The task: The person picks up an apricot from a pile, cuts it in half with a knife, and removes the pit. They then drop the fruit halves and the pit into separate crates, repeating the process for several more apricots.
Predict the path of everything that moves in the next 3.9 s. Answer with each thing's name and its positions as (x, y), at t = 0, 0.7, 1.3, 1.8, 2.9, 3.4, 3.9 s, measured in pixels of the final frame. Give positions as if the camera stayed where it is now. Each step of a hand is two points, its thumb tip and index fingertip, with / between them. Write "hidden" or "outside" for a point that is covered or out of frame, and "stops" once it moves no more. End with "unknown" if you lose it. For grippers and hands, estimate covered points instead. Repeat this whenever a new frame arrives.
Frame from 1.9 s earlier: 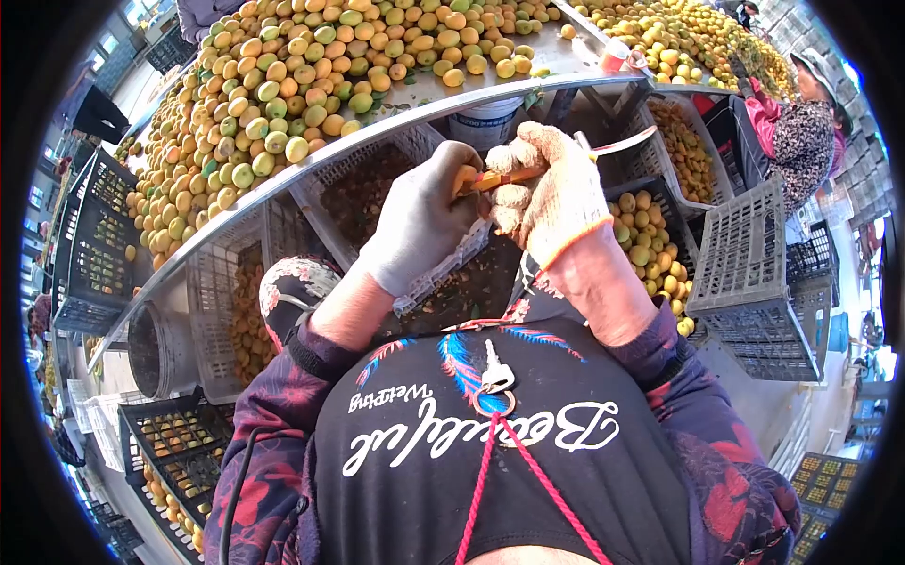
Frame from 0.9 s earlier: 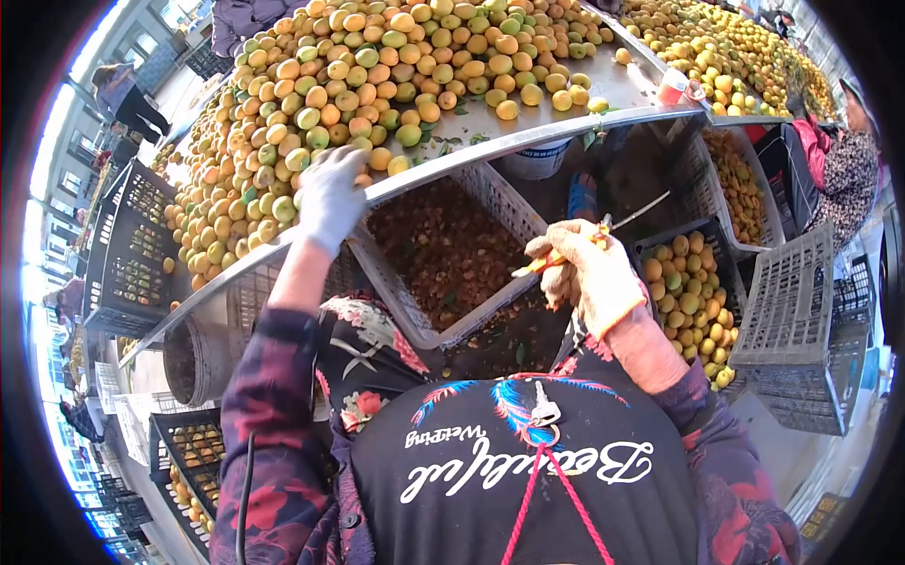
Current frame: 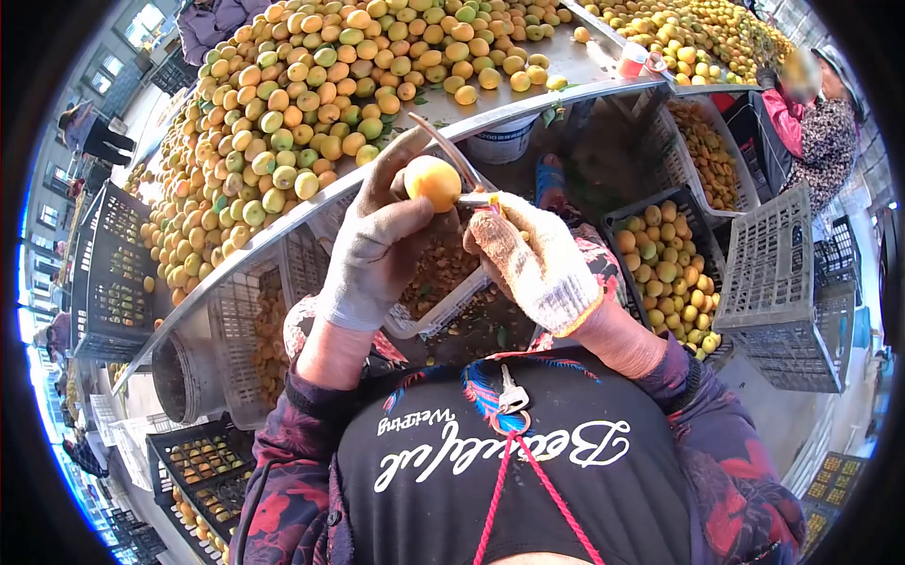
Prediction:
curved knife with orange handle: (484, 198) (505, 237) (524, 252) (544, 327) (490, 263) (488, 244) (494, 243)
yellow-orange apricot: (431, 184) (452, 233) (424, 290) (455, 347) (413, 223) (452, 199) (448, 191)
left hand: (429, 198)/(438, 146) (417, 200)/(458, 204) (418, 285)/(431, 218) (354, 295)/(494, 264) (423, 249)/(430, 167) (379, 197)/(493, 186) (446, 209)/(442, 152)
right hand: (477, 218)/(465, 220) (489, 278)/(483, 259) (506, 281)/(497, 350) (593, 293)/(586, 416) (472, 303)/(475, 295) (474, 269)/(490, 249) (481, 270)/(492, 255)

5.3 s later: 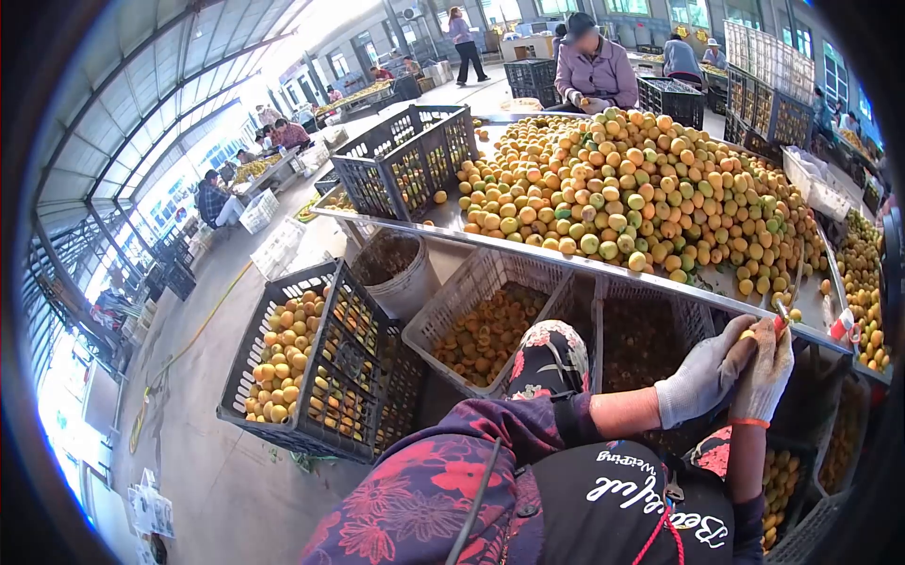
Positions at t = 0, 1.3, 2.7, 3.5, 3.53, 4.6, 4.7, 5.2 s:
curved knife with orange handle: (779, 322) (770, 335) (794, 343) (815, 379) (816, 380) (787, 395) (787, 391) (807, 371)
yellow-orange apricot: (749, 335) (743, 341) (733, 347) (736, 349) (736, 350) (723, 362) (722, 365) (721, 381)
left hand: (752, 343)/(752, 320) (750, 362)/(755, 353) (737, 358)/(748, 340) (744, 363)/(750, 350) (742, 365)/(749, 351) (730, 379)/(733, 371) (729, 384)/(733, 373) (722, 399)/(734, 384)
right hand: (770, 321)/(762, 318) (757, 339)/(749, 340) (781, 343)/(782, 349) (790, 348)/(778, 361) (791, 350)/(778, 359) (755, 372)/(749, 368) (753, 372)/(745, 375) (788, 352)/(773, 384)

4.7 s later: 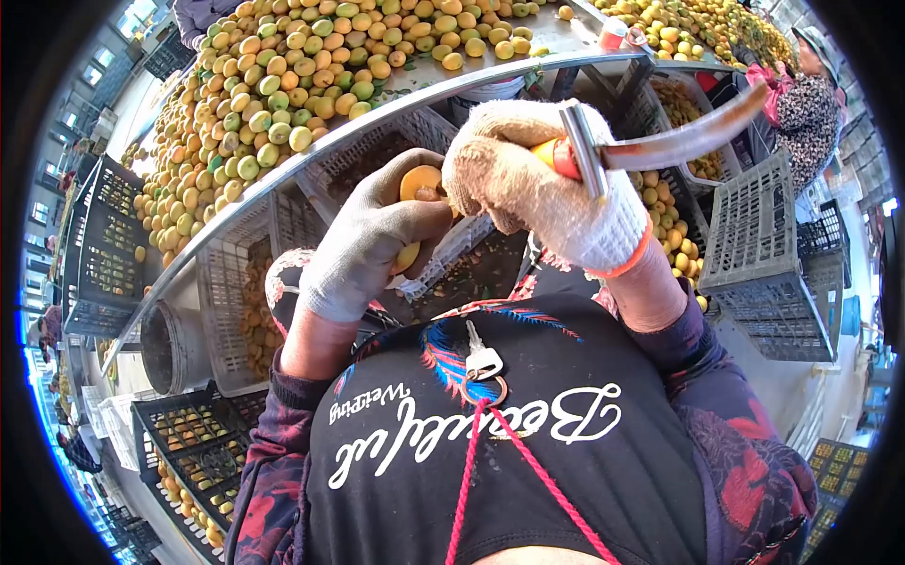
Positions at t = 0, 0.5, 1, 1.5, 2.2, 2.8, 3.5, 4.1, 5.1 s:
curved knife with orange handle: (573, 157) (592, 102) (577, 132) (545, 148) (510, 135) (496, 144) (499, 112) (468, 118) (468, 145)
yellow-orange apricot: (421, 191) (433, 219) (435, 200) (426, 170) (397, 182) hidden hidden hidden hidden
yellow apricot: (359, 112) (359, 112) (359, 112) (359, 112) (359, 112) (359, 112) (362, 83) (416, 133) (413, 137)
left hand: (452, 210)/(457, 182) (448, 250)/(469, 197) (455, 213)/(464, 190) (454, 177)/(438, 148) (404, 152)/(409, 172) (233, 192)/(215, 179) (371, 89)/(366, 71) (403, 125)/(417, 99) (433, 167)/(427, 94)
right hand: (465, 177)/(459, 186) (523, 94)/(533, 158) (476, 128)/(482, 184) (515, 107)/(517, 131) (471, 120)/(462, 146) (472, 159)/(469, 162) (496, 125)/(488, 128) (457, 144)/(460, 135) (436, 172)/(455, 168)

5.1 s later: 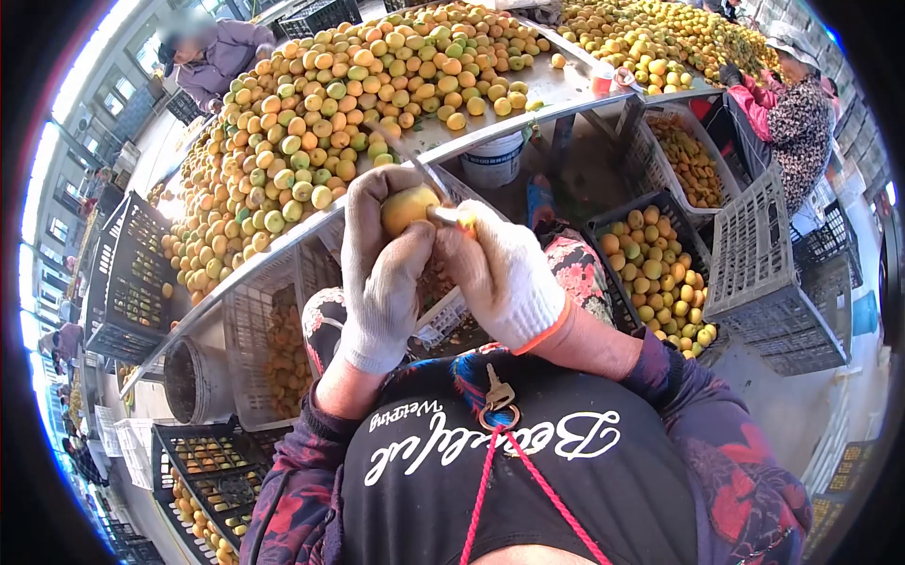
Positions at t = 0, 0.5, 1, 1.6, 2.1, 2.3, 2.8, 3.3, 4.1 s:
curved knife with orange handle: (452, 215) (446, 204) (448, 215) (442, 202) (454, 190) (454, 196) (439, 203) (481, 153) (390, 206)
yellow apricot: (410, 210) (384, 188) (390, 187) (407, 166) (422, 156) (435, 164) (406, 173) (439, 203) (403, 240)
left hand: (424, 236)/(417, 178) (374, 198)/(385, 151) (375, 186)/(402, 148) (369, 147)/(443, 163) (426, 157)/(433, 141) (402, 153)/(438, 157) (383, 158)/(425, 172) (445, 223)/(439, 153) (370, 185)/(416, 173)
right hand: (426, 239)/(445, 233) (437, 229)/(439, 236) (432, 237)/(448, 232) (442, 221)/(450, 208) (447, 212)/(458, 196) (450, 211)/(463, 204) (441, 223)/(449, 209) (448, 169)/(453, 174) (395, 219)/(401, 200)

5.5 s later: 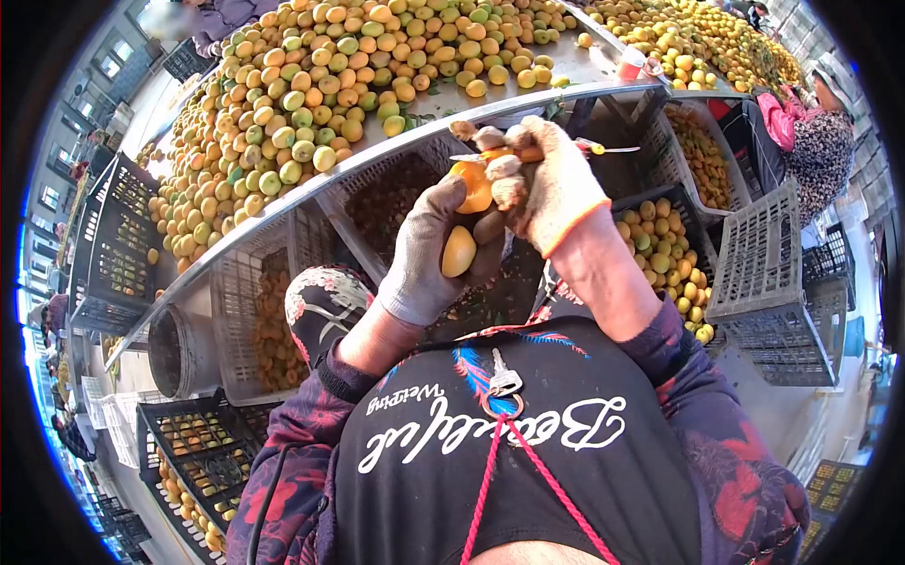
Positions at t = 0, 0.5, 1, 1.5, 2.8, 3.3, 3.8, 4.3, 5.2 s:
curved knife with orange handle: (559, 150) (542, 173) (538, 162) (510, 150) (410, 260) (453, 216) (443, 221) (452, 207) (480, 227)
yellow apricot: (468, 195) (226, 245) hidden hidden hidden hidden hidden hidden hidden
golden yellow apricot: hidden hidden (408, 85) (422, 93) (370, 306) (415, 238) (409, 230) (411, 221) (414, 194)
left hand: (462, 176)/(492, 187) (236, 239)/(233, 233) (411, 91)/(404, 76) (418, 102)/(414, 92) (394, 346)/(376, 272) (448, 269)/(436, 204) (431, 258)/(416, 214) (430, 260)/(429, 199) (427, 227)/(413, 155)
right hand: (528, 118)/(523, 139) (505, 158)/(498, 176) (509, 162)/(501, 172) (488, 159)/(484, 175) (416, 298)/(391, 272) (457, 254)/(458, 244) (441, 253)/(456, 246) (470, 211)/(490, 274) (480, 250)/(485, 275)

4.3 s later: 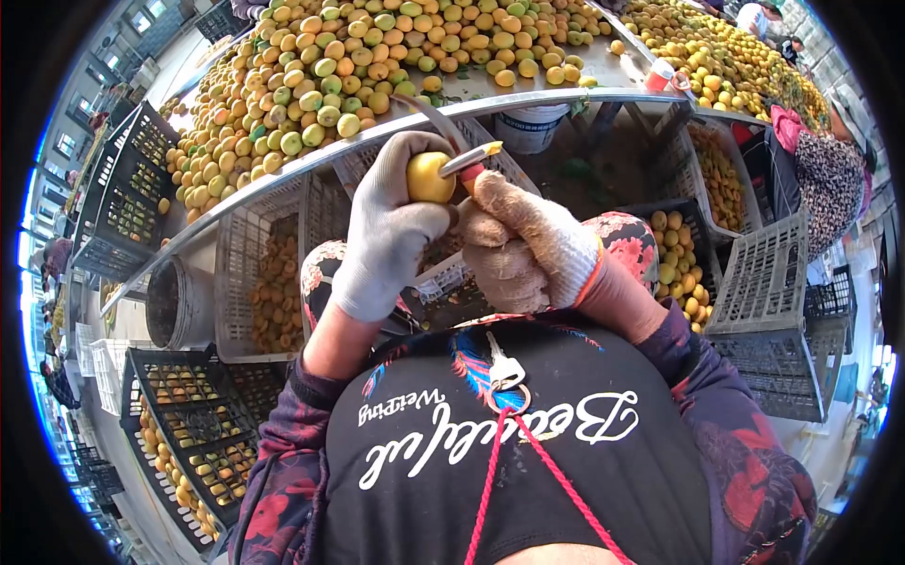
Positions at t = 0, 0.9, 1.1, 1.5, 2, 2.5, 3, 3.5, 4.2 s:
curved knife with orange handle: (471, 167) (495, 193) (495, 193) (496, 186) (493, 166) (502, 165) (538, 141) (541, 96) (420, 150)
golden yellow apricot: (430, 177) (436, 151) (441, 148) (458, 132) (460, 116) (486, 120) (445, 118) (489, 153) (413, 173)
left hand: (443, 216)/(450, 159) (445, 182)/(440, 117) (456, 171)/(450, 119) (450, 123)/(460, 89) (453, 103)/(483, 110) (460, 104)/(501, 123) (410, 98)/(462, 125) (491, 161)/(495, 92) (408, 153)/(426, 188)
right hand: (488, 173)/(500, 235) (493, 212)/(494, 241) (488, 219)/(490, 232) (484, 206)/(492, 211) (482, 192)/(484, 187) (493, 182)/(499, 178) (515, 162)/(517, 161) (504, 117)/(502, 120) (414, 165)/(436, 160)

